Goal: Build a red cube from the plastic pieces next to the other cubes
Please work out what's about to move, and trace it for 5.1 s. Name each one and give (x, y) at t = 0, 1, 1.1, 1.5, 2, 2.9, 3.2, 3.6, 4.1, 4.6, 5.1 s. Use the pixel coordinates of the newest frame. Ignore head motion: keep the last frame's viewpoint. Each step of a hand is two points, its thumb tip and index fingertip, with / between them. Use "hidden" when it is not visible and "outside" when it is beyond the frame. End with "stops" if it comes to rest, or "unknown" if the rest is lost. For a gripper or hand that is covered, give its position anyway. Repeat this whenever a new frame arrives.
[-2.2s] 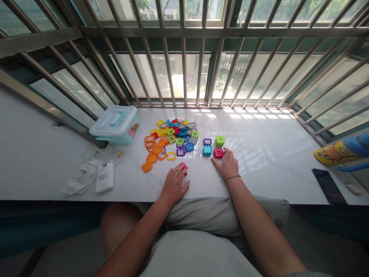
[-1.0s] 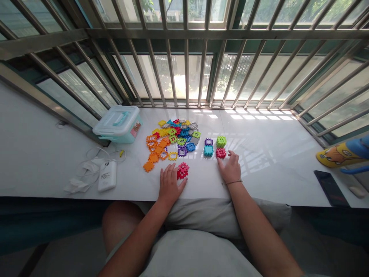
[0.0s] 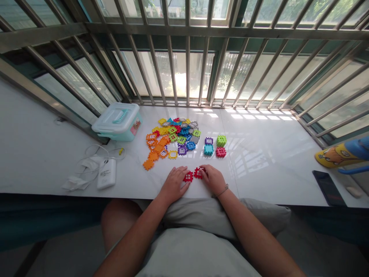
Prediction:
red plastic tile: (199, 172) (201, 168) (201, 168) (204, 166) (222, 152) stops
red plastic tile: (188, 177) (188, 177) (188, 177) (188, 177) (188, 177) (188, 177) (188, 177) (188, 177) (193, 176) (198, 170) (199, 171)
left hand: (188, 182)/(190, 172) (188, 180)/(187, 172) (189, 180)/(187, 172) (188, 180)/(187, 172) (188, 180)/(187, 172) (188, 180)/(187, 171) (188, 179)/(187, 171) (183, 178)/(180, 170) (186, 182)/(185, 174) (183, 179)/(182, 171) (184, 180)/(182, 176)
right hand: (201, 170)/(200, 168) (202, 173)/(204, 166) (203, 173)/(204, 165) (206, 171)/(209, 164) (223, 157)/(231, 148) (223, 155)/(229, 145) (223, 154)/(228, 146) (223, 159)/(225, 155) (194, 181)/(194, 174) (200, 175)/(201, 167) (201, 176)/(201, 167)

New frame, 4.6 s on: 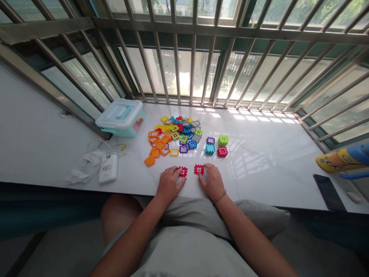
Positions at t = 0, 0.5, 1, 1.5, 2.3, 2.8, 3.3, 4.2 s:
red plastic tile: (199, 169) (200, 169) (198, 169) (200, 168) (199, 168) (200, 168) (209, 163) (222, 151)
right hand: (201, 174)/(202, 166) (202, 175)/(202, 166) (198, 174)/(203, 166) (200, 173)/(203, 165) (201, 173)/(204, 166) (203, 174)/(205, 166) (211, 168)/(216, 161) (225, 156)/(234, 151)

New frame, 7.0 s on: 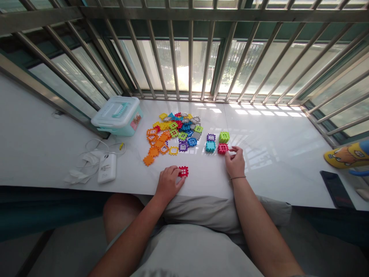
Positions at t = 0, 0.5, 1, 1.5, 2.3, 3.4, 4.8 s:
right hand: (227, 153)/(232, 148) (227, 152)/(232, 148) (227, 152)/(229, 150) (228, 152)/(232, 149) (188, 182)/(187, 172) (187, 182)/(187, 180) (189, 181)/(186, 176)

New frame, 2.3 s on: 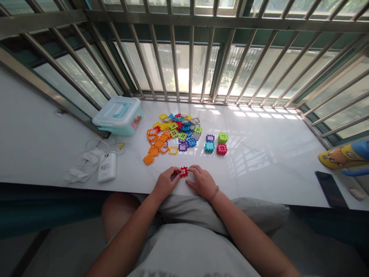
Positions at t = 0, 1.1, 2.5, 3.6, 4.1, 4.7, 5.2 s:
right hand: (187, 181)/(186, 171) (186, 181)/(187, 179) stops

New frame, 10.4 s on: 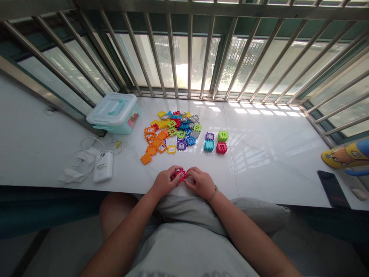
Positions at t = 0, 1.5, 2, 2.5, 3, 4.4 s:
red plastic tile: (180, 175) (200, 160) (223, 148) stops
left hand: (182, 175)/(182, 170) (182, 178)/(182, 168) (181, 177)/(182, 172) (181, 176)/(182, 173) (181, 176)/(182, 173) (178, 175)/(178, 177)
right hand: (186, 180)/(185, 177) (202, 167)/(206, 164) (224, 153)/(229, 151) (225, 151)/(229, 148) (224, 151)/(228, 148) (227, 150)/(229, 150)

